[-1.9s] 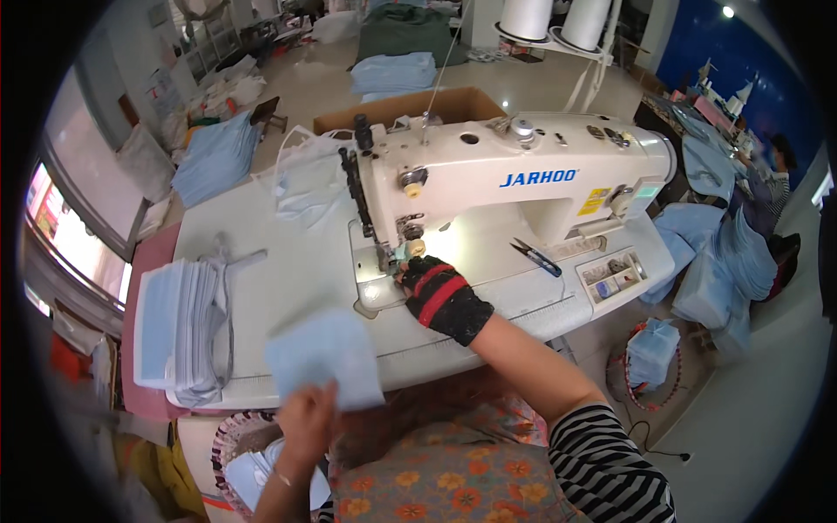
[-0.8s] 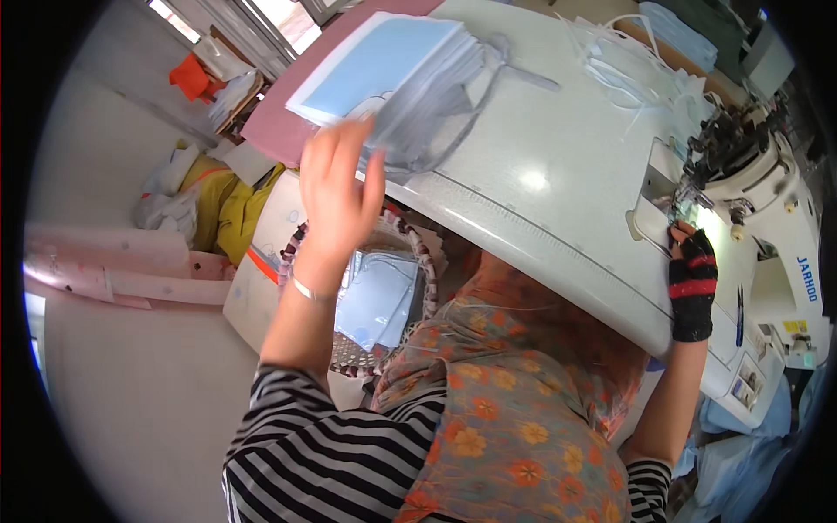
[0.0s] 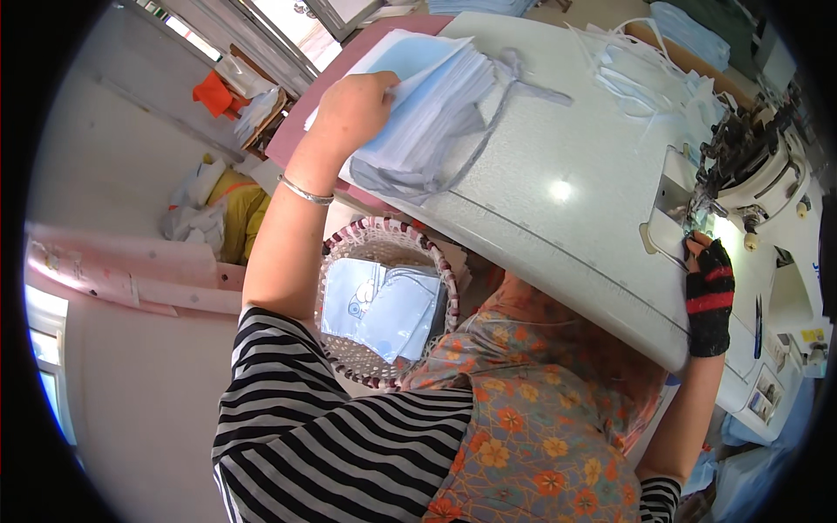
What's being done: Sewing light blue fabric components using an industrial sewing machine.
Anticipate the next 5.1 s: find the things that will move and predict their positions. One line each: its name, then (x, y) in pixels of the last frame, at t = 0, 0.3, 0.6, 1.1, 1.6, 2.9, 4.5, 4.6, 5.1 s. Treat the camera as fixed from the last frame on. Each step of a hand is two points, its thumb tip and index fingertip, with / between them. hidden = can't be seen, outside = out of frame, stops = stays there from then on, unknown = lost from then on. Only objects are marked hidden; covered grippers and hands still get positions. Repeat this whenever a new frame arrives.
light blue panel with white cartoon corner: (399, 72) (593, 184) (616, 262) (609, 267) (609, 269) (620, 255) (659, 157) (658, 156) (624, 176)
left hand: (389, 97)/(393, 83) (590, 227)/(606, 210) (638, 300)/(625, 290) (657, 218)/(658, 204) (666, 225)/(666, 218) (667, 245)/(684, 223) (655, 212)/(676, 212) (655, 212)/(676, 212) (651, 219)/(661, 214)
right hand: (692, 256)/(688, 242) (694, 264)/(689, 249) (662, 306)/(660, 278) (664, 305)/(662, 280) (666, 306)/(666, 274) (682, 275)/(678, 253) (680, 269)/(677, 235) unknown

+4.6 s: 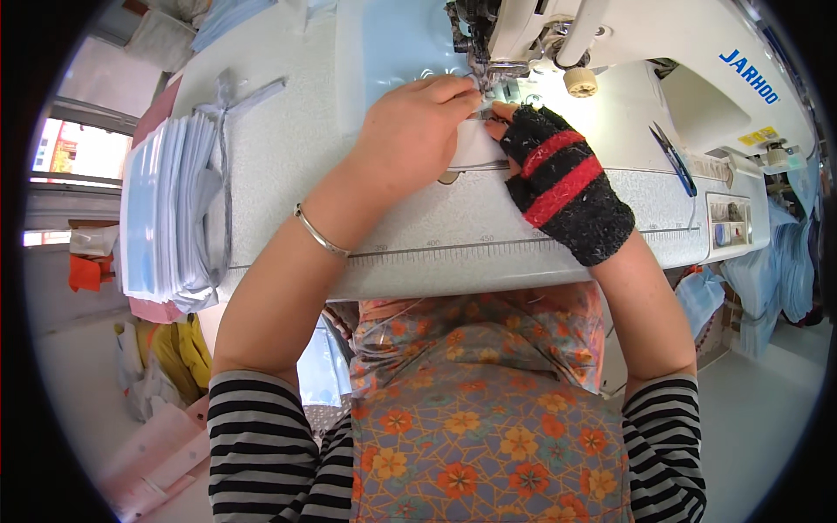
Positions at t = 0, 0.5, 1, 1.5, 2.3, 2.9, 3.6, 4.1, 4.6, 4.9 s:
light blue panel with white cartoon corner: (408, 59) (383, 112) (393, 169) (395, 131) (381, 91) (400, 174) (450, 193) (442, 129) (412, 78) (393, 86)
left hand: (446, 120)/(474, 101) (449, 131)/(461, 115) (483, 176)/(483, 131) (468, 157)/(480, 132) (446, 104)/(465, 88) (437, 123)/(460, 106) (496, 198)/(486, 134) (475, 156)/(484, 123) (456, 132)/(472, 106) (464, 150)/(474, 115)

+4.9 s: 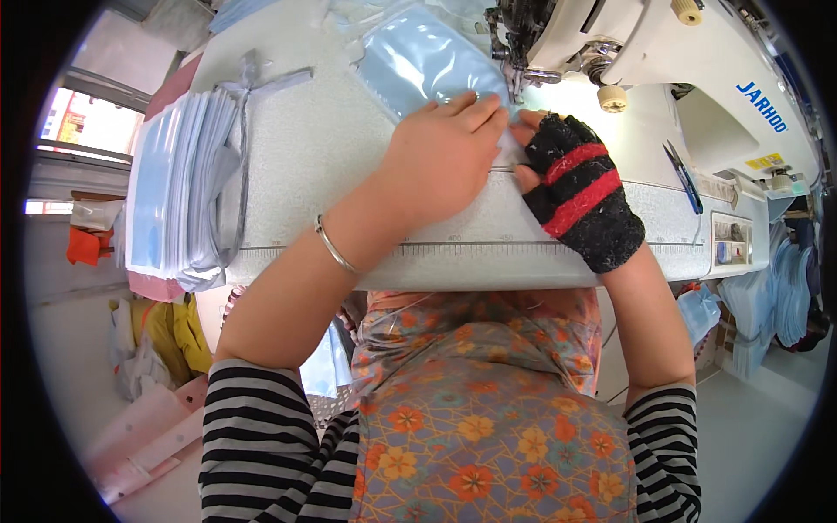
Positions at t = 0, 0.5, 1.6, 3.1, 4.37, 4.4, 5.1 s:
light blue panel with white cartoon corner: (432, 81) (426, 114) (411, 62) (290, 364) hidden hidden hidden
light blue panel with blue circle: (152, 186) (152, 186) (152, 186) (145, 190) (433, 223) (432, 223) (442, 199)
left hand: (488, 151)/(501, 117) (515, 187)/(512, 136) (464, 97)/(465, 70) (174, 192)/(171, 190) (493, 179)/(510, 150) (494, 178)/(512, 146) (508, 147)/(512, 113)
right hand: (525, 171)/(519, 128) (541, 155)/(528, 130) (547, 133)/(540, 126) (566, 132)/(554, 118) (533, 216)/(511, 193) (536, 213)/(512, 189) (549, 166)/(528, 154)

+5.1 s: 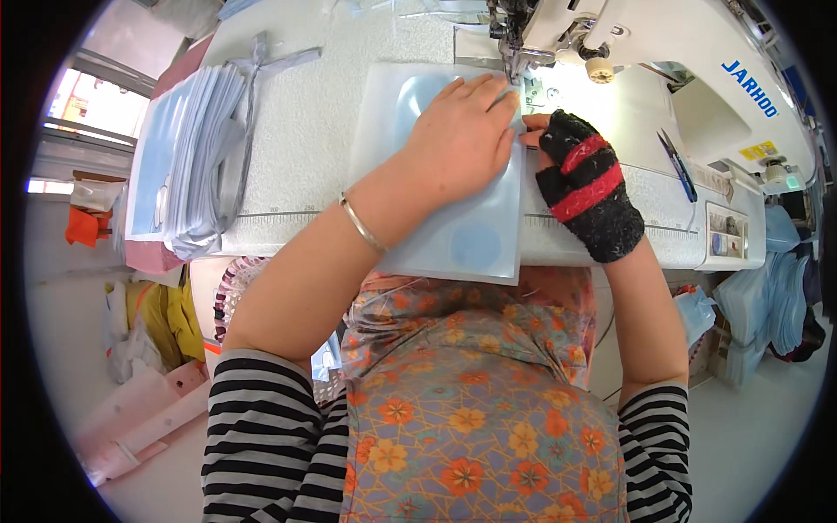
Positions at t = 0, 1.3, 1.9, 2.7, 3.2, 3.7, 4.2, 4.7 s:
light blue panel with blue circle: (442, 174) (441, 49) (443, 28) (434, 32) (442, 33) (424, 58) (417, 132) (420, 126)
left hand: (508, 129)/(513, 97) (478, 115)/(505, 99) (471, 102)/(497, 87) (468, 100)/(491, 85) (474, 101)/(504, 84) (478, 112)/(500, 92) (495, 151)/(503, 126) (497, 149)/(510, 119)
right hand: (547, 149)/(527, 137) (542, 156)/(516, 118) (527, 155)/(509, 119) (747, 78)/(736, 37) (538, 128)/(524, 118) (542, 128)/(525, 116) (540, 140)/(523, 122) (542, 146)/(522, 124)

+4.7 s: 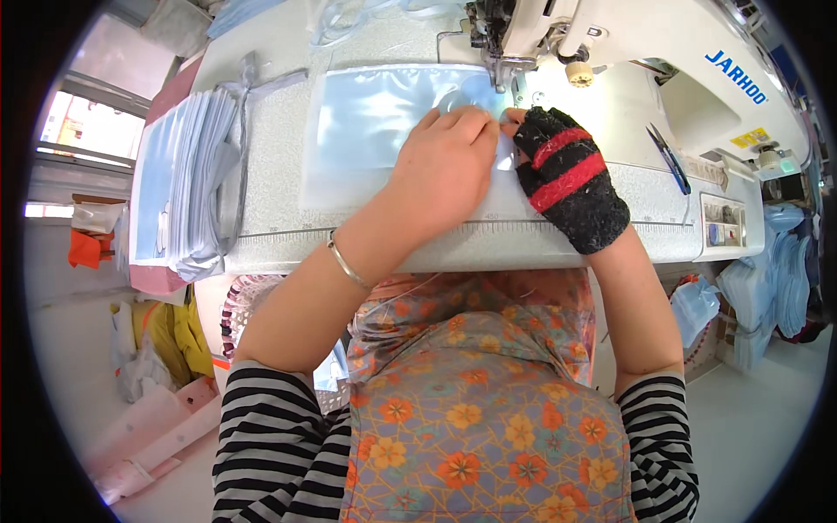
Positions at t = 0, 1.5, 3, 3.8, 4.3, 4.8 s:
light blue panel with blue circle: (408, 139) (400, 83) (454, 178) (441, 79) (420, 72) (410, 98)
left hand: (484, 157)/(495, 126) (468, 110)/(484, 90) (490, 158)/(490, 102) (467, 124)/(486, 104) (468, 130)/(486, 101) (492, 163)/(491, 121)
right hand: (529, 150)/(508, 130) (526, 145)/(506, 119) (529, 159)/(504, 134) (520, 155)/(503, 125) (514, 149)/(504, 114) (525, 138)/(508, 118)

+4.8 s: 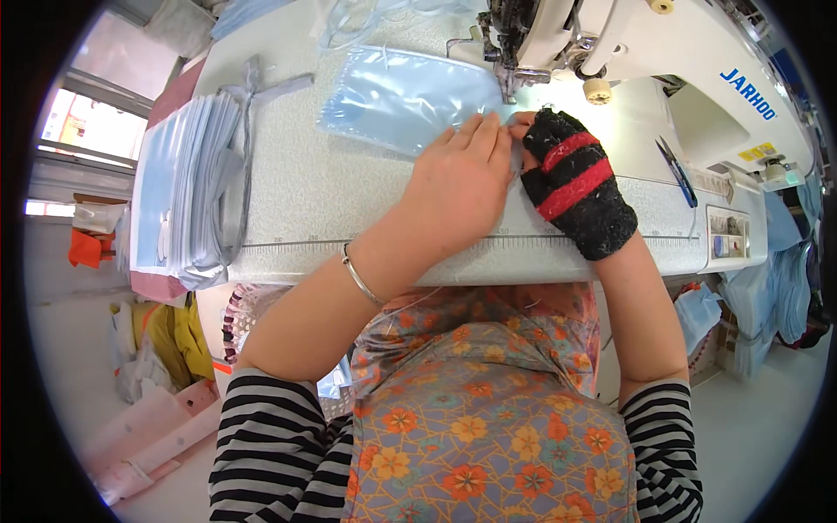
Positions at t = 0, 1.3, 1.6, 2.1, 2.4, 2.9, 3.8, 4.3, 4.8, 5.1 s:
light blue panel with blue circle: (418, 107) (410, 60) (388, 188) (268, 364) (252, 381) stops
light blue panel with white cartoon print: (157, 186) (157, 186) (157, 186) (157, 186) (157, 186) (159, 179) (168, 167) (154, 189) (153, 175) (148, 168)
left hand: (500, 175)/(500, 132) (430, 94)/(436, 81) (419, 247)/(434, 220) (286, 354)/(266, 338) (183, 236)/(156, 215) (180, 186)/(177, 181) (172, 183)/(172, 171) (191, 189)/(168, 176) (176, 185)/(170, 180) (158, 178)/(159, 176)
right hand: (534, 149)/(517, 128) (536, 141)/(522, 129) (537, 139)/(526, 131) (569, 112)/(554, 99) (564, 126)/(551, 114) (556, 133)/(542, 123) (550, 132)/(536, 122) stops

